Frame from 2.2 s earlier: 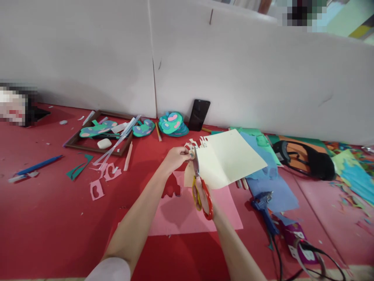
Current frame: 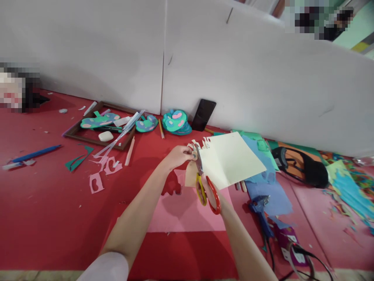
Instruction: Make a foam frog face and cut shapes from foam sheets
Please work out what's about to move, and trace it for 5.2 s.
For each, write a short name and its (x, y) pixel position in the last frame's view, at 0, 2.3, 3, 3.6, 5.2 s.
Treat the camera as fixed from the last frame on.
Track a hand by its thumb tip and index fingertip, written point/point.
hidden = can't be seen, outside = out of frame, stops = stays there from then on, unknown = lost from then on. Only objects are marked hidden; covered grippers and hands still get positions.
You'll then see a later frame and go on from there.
red and yellow handled scissors: (203, 178) (204, 176) (204, 174) (205, 174) (208, 170)
left hand: (196, 158)/(193, 158) (196, 154)/(195, 156) (198, 154)/(196, 155) (198, 152)/(197, 154) (200, 146)/(199, 151)
right hand: (200, 174)/(200, 188) (200, 175)/(199, 184) (200, 174)/(201, 184) (203, 174)/(204, 185) (202, 171)/(206, 181)

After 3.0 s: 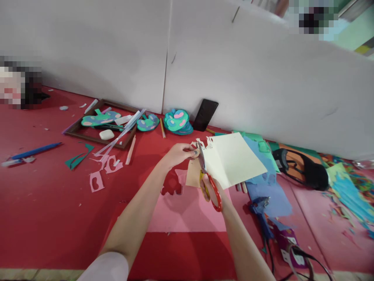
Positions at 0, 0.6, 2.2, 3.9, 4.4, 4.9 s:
left hand: (200, 154)/(198, 155) (200, 152)/(198, 154) (203, 146)/(201, 151) stops
right hand: (202, 175)/(202, 184) (205, 174)/(205, 186) (204, 171)/(207, 181) (207, 169)/(208, 180) (206, 173)/(210, 181) (207, 173)/(207, 179)

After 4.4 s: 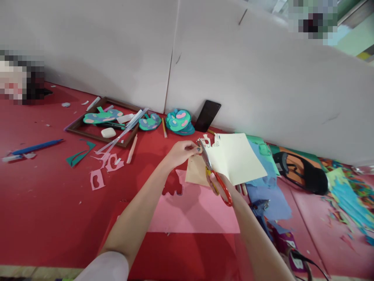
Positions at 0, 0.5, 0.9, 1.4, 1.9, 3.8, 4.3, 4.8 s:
red and yellow handled scissors: (212, 172) (212, 172) (212, 172) (212, 172) (210, 171) (209, 173) (209, 173) (224, 170)
pale yellow foam sheet: (230, 159) (230, 159) (230, 160) (229, 159) (229, 161) (228, 160) (228, 162) (237, 160)
left hand: (202, 149)/(200, 153) (202, 148)/(201, 151) (203, 150)/(201, 153) (202, 150)/(199, 154) (203, 149)/(202, 152) (199, 152)/(198, 155) (198, 152)/(198, 155) (193, 146)/(196, 146)
right hand: (208, 174)/(211, 182) (209, 174)/(208, 181) (208, 174)/(207, 180) (208, 176)/(210, 183) (206, 174)/(210, 183) (205, 177)/(210, 185) (204, 176)/(209, 186) (216, 165)/(219, 176)

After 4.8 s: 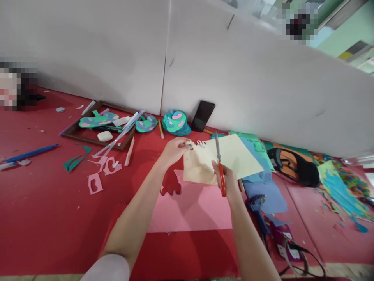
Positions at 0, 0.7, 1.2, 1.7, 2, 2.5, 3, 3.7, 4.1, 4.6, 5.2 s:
red and yellow handled scissors: (220, 167) (209, 164) stops
small pale yellow foam oval: (188, 144) (194, 140) (197, 138) (200, 140) (193, 136) (184, 130) (182, 130) (190, 135) (194, 137) (198, 141) (199, 143)
left hand: (189, 146)/(192, 145) (196, 141)/(197, 142) (200, 138)/(200, 140) (204, 140)/(203, 145) (196, 137)/(196, 139) (186, 131)/(187, 133) (185, 131)/(186, 133) (193, 136)/(194, 138) (197, 138)/(196, 141) (199, 142)/(200, 145) (199, 144)/(200, 146)
right hand: (212, 163)/(216, 174) (209, 143)/(205, 141) (204, 144)/(198, 143) (209, 143)/(203, 142) (219, 135)/(214, 135) (195, 128)/(203, 126) (196, 128)/(201, 128) (208, 134)/(205, 133) (204, 141)/(199, 140) (202, 143)/(202, 143) (203, 145)/(201, 146)

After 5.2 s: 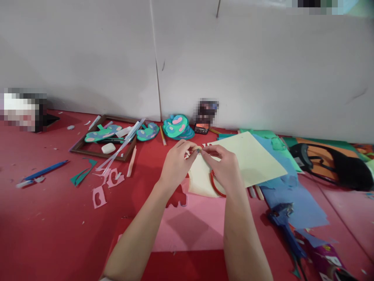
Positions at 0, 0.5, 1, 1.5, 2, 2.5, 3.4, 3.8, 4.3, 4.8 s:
small pale yellow foam oval: (198, 149) (196, 149) (193, 143) (194, 145) (194, 143) (194, 145) stops
left hand: (198, 151)/(200, 152) (197, 150)/(198, 151) (195, 145)/(194, 144) (194, 146)/(195, 146) (192, 148)/(194, 146) (197, 148)/(196, 147) stops
right hand: (203, 151)/(202, 152) (201, 150)/(200, 147) (198, 147)/(194, 146) (200, 146)/(198, 146) (203, 143)/(197, 145) (199, 147)/(197, 146) (200, 146)/(197, 145) stops

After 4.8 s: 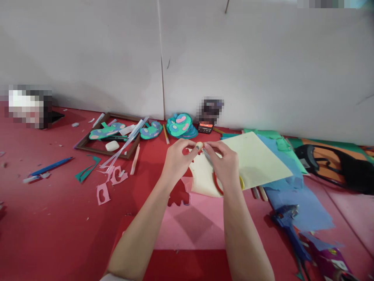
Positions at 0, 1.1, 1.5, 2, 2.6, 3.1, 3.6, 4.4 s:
red and yellow handled scissors: (216, 176) (219, 172) (219, 171) (215, 167) (212, 162) (217, 153) (223, 150) (214, 154)
small pale yellow foam oval: (199, 145) (200, 166) (200, 167) (201, 167) (201, 168) (201, 166) (200, 158) (198, 142)
left hand: (202, 146)/(201, 148) (204, 168)/(204, 169) (202, 169)/(200, 170) (201, 170)/(201, 171) (202, 170)/(202, 171) (201, 170)/(202, 171) (201, 161)/(200, 161) (197, 145)/(198, 145)
right hand: (208, 145)/(204, 146) (223, 173)/(224, 163) (222, 176)/(221, 161) (221, 172)/(216, 156) (214, 163)/(216, 156) (216, 158)/(218, 147) (217, 143)/(216, 150) (205, 150)/(204, 156)

